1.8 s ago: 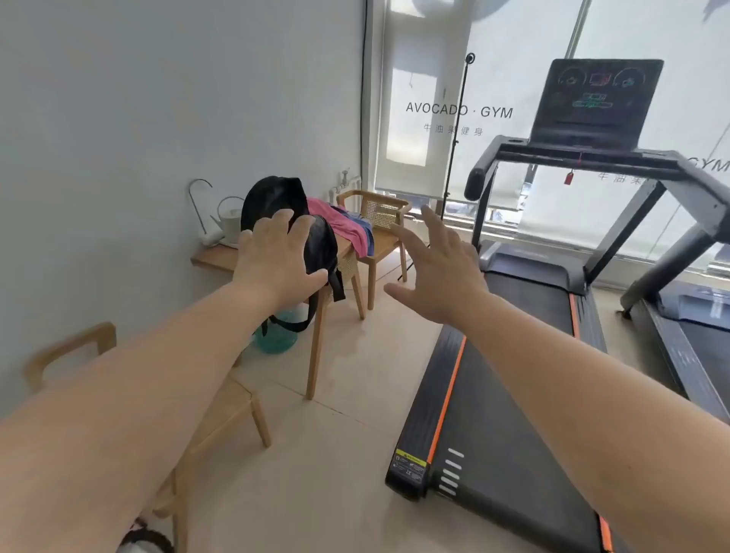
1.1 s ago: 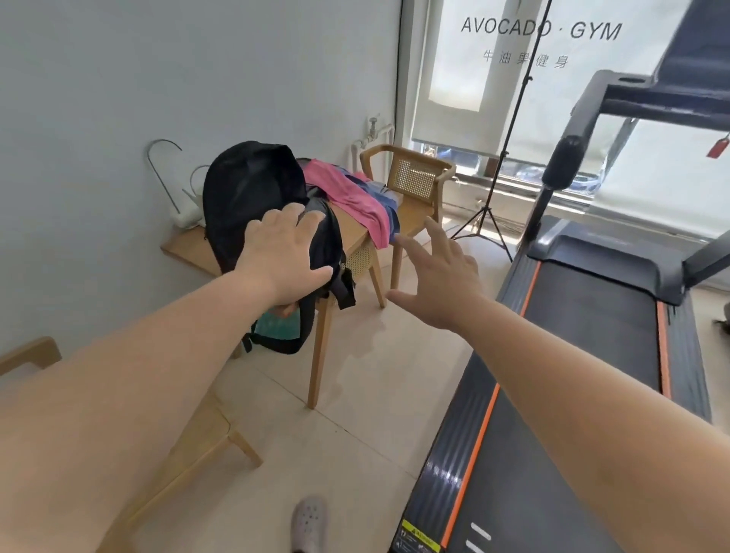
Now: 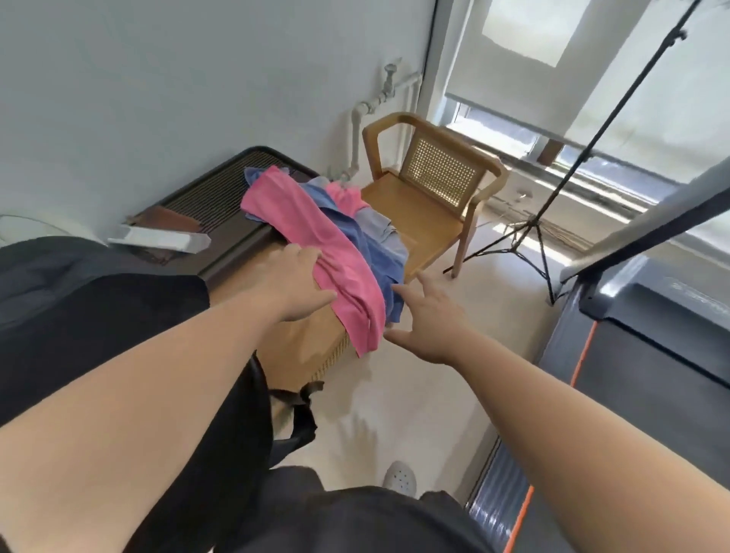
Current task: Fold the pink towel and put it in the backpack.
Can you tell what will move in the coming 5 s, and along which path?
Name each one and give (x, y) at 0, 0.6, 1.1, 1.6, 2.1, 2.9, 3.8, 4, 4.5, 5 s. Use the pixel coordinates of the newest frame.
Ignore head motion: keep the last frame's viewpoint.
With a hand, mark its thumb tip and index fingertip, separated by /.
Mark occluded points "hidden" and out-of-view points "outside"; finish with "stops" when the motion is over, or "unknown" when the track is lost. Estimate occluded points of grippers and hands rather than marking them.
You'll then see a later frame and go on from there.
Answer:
pink towel: (325, 245) (325, 245) (325, 245) (315, 241) (307, 219) (332, 251) (346, 274) (338, 269) (328, 263) (325, 250)
left hand: (337, 292)/(316, 251) (320, 254)/(298, 252) (318, 263)/(295, 272) (335, 263)/(336, 260) (331, 243)/(333, 238) (318, 253)/(310, 263) (283, 251)/(284, 259) (269, 236)/(269, 242) (259, 237)/(241, 239) (301, 294)/(273, 304)
right hand: (381, 328)/(393, 280) (373, 249)/(368, 222) (340, 232)/(314, 223) (356, 232)/(327, 233) (324, 227)/(311, 244) (376, 192)/(382, 186) (353, 184)/(361, 185) (335, 176)/(337, 177) (323, 173)/(318, 169) (328, 248)/(306, 247)

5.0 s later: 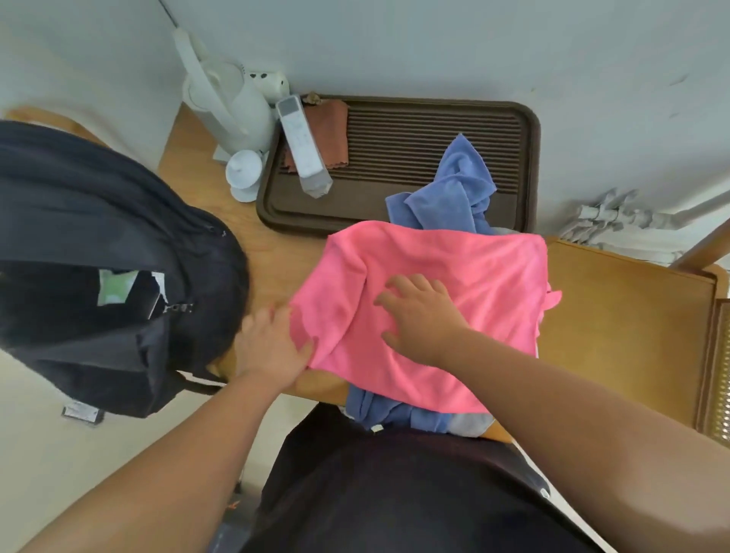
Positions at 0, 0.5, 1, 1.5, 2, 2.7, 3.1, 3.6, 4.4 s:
pink towel: (439, 302) (439, 302) (439, 302) (437, 300) (437, 295) (460, 304) (455, 302) (377, 311) (401, 289)
black backpack: (114, 268) (74, 246) (84, 221) (119, 240) stops
left hand: (313, 338)/(292, 311) (226, 311)/(241, 285) (220, 290)/(230, 261) (275, 327)/(276, 329) (283, 343)/(287, 340) (303, 379)/(319, 363) (284, 375)/(307, 356) (221, 340)/(229, 334) (219, 342)/(205, 357)
right hand: (385, 335)/(378, 302) (285, 333)/(295, 293) (275, 327)/(294, 292) (311, 342)/(325, 301) (323, 321)/(299, 306) (352, 310)/(335, 278) (354, 284)/(345, 275) (280, 263)/(268, 240) (249, 283)/(250, 270)

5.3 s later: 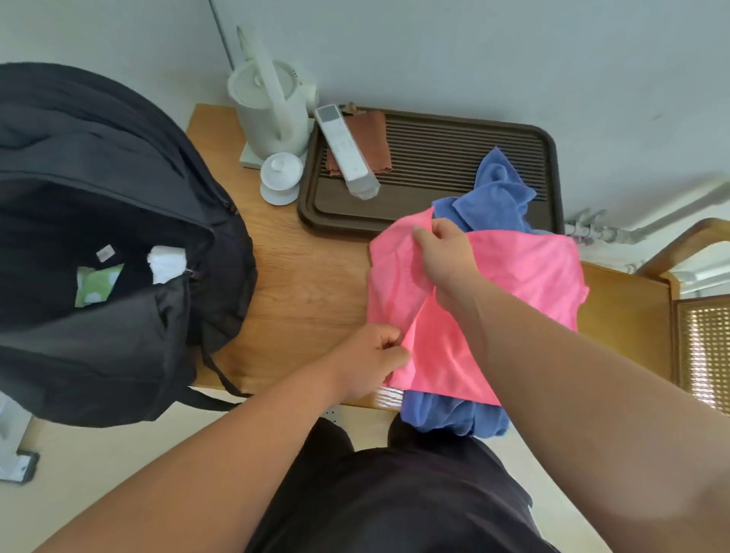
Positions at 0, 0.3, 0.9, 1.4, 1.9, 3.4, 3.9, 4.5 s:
pink towel: (468, 314) (496, 318) (485, 316) (459, 319) (364, 325) (383, 322) (381, 320) (400, 321)
left hand: (406, 357)/(393, 363) (481, 358)/(467, 370) (394, 350)/(380, 356) (371, 368)/(361, 369) (268, 365)/(259, 362) (372, 386)/(369, 389) (367, 379)/(355, 378) (448, 385)/(445, 391)
right hand: (417, 231)/(418, 240) (492, 238)/(488, 249) (415, 283)/(399, 262) (389, 257)/(383, 255) (301, 267)/(295, 238) (381, 299)/(392, 274) (390, 269)/(381, 259) (463, 303)/(468, 303)

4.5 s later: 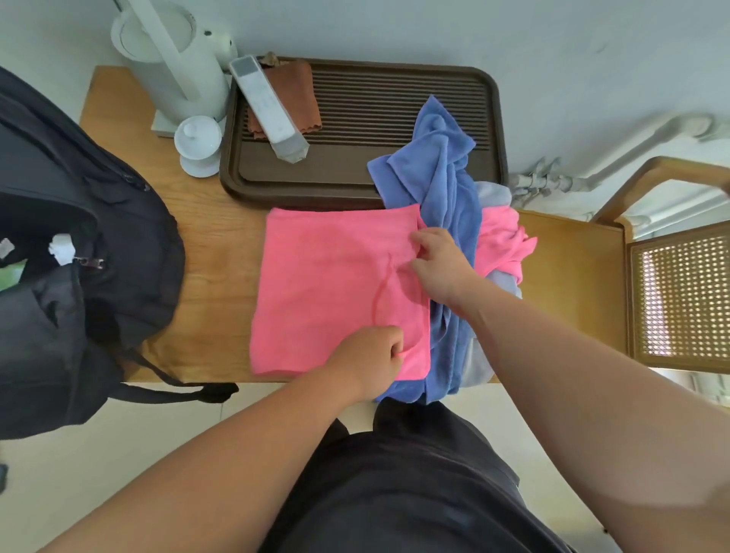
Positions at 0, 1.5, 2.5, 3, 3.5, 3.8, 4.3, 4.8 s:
pink towel: (340, 291) (352, 295) (349, 294) (349, 282) (341, 306) (341, 310) (342, 318) (347, 316)
left hand: (394, 351)/(389, 358) (298, 241)/(275, 221) (269, 235)/(271, 227) (257, 192)/(259, 189) (259, 249)/(263, 266) (262, 329)/(264, 323) (259, 333)/(270, 331) (284, 280)/(271, 270)
right hand: (406, 265)/(410, 265) (412, 204)/(407, 204) (427, 227)/(420, 229) (455, 207)/(436, 203) (426, 266)/(428, 280) (413, 335)/(409, 330) (408, 354)/(403, 361) (424, 295)/(433, 312)

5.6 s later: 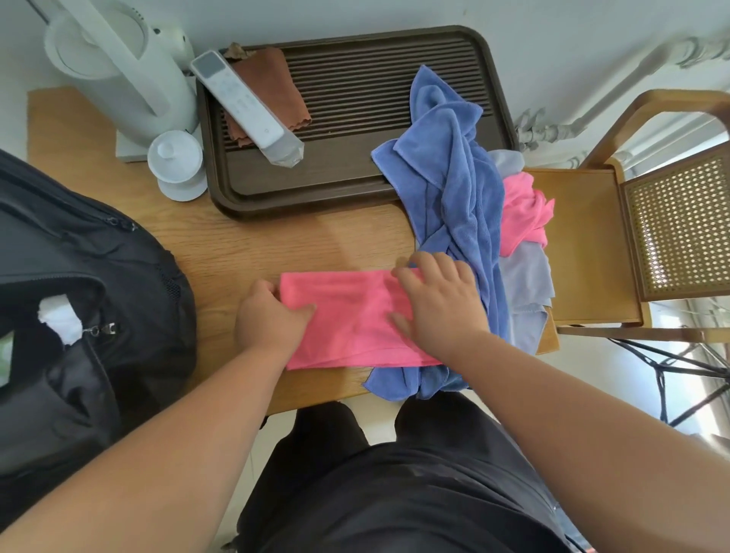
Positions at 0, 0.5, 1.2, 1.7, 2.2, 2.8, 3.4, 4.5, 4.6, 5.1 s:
pink towel: (359, 319) (363, 319) (338, 319) (358, 312) (368, 313) (358, 318) (330, 313) (318, 310) (317, 312) (309, 318)
left hand: (316, 302)/(283, 295) (292, 318)/(292, 309) (300, 311)/(296, 269) (377, 317)/(374, 287) (384, 352)/(355, 301) (352, 364)/(341, 342) (314, 320)/(293, 284) (324, 345)/(309, 295) (328, 358)/(310, 302) (332, 371)/(312, 313)
right hand: (387, 315)/(399, 276) (345, 348)/(358, 289) (320, 342)/(317, 302) (392, 313)/(381, 275) (397, 320)/(393, 309) (384, 326)/(355, 293) (354, 306)/(346, 263) (358, 305)/(348, 291) (360, 310)/(351, 296) (319, 313)/(317, 279)

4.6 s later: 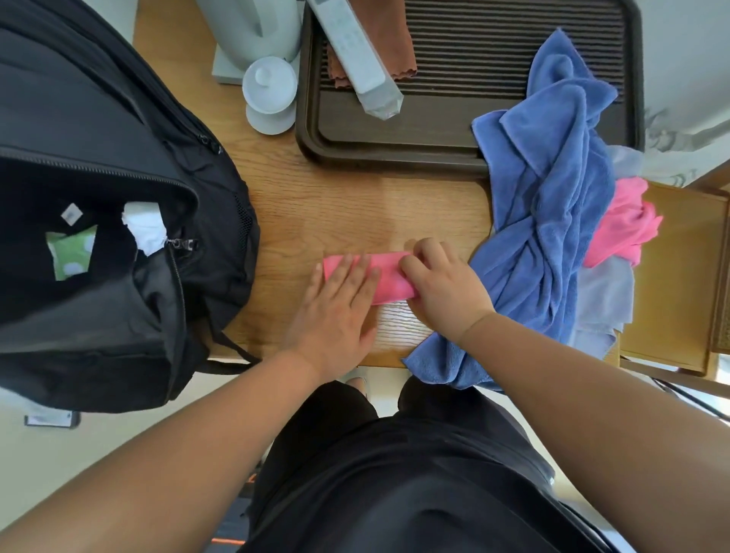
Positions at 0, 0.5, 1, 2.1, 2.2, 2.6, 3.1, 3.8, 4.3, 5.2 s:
pink towel: (374, 277) (366, 281) (382, 277) (427, 228) (431, 187) (229, 195) (26, 288) outside outside (30, 266)
black backpack: (120, 211) (120, 211) (120, 211) (120, 211) (120, 211) (120, 211) (120, 211) (58, 226) (128, 218) (144, 216)
left hand: (377, 325)/(371, 266) (377, 338)/(369, 277) (372, 272)/(362, 231) (403, 254)/(404, 232) (401, 225)/(401, 196) (217, 263)/(187, 182) outside outside/(14, 370) outside outside
right hand: (417, 285)/(412, 269) (379, 278)/(383, 244) (384, 279)/(402, 235) (486, 149)/(473, 124) (497, 123)/(441, 126) (249, 134)/(323, 85) (68, 262)/(10, 266) outside outside (51, 295)/(19, 239)

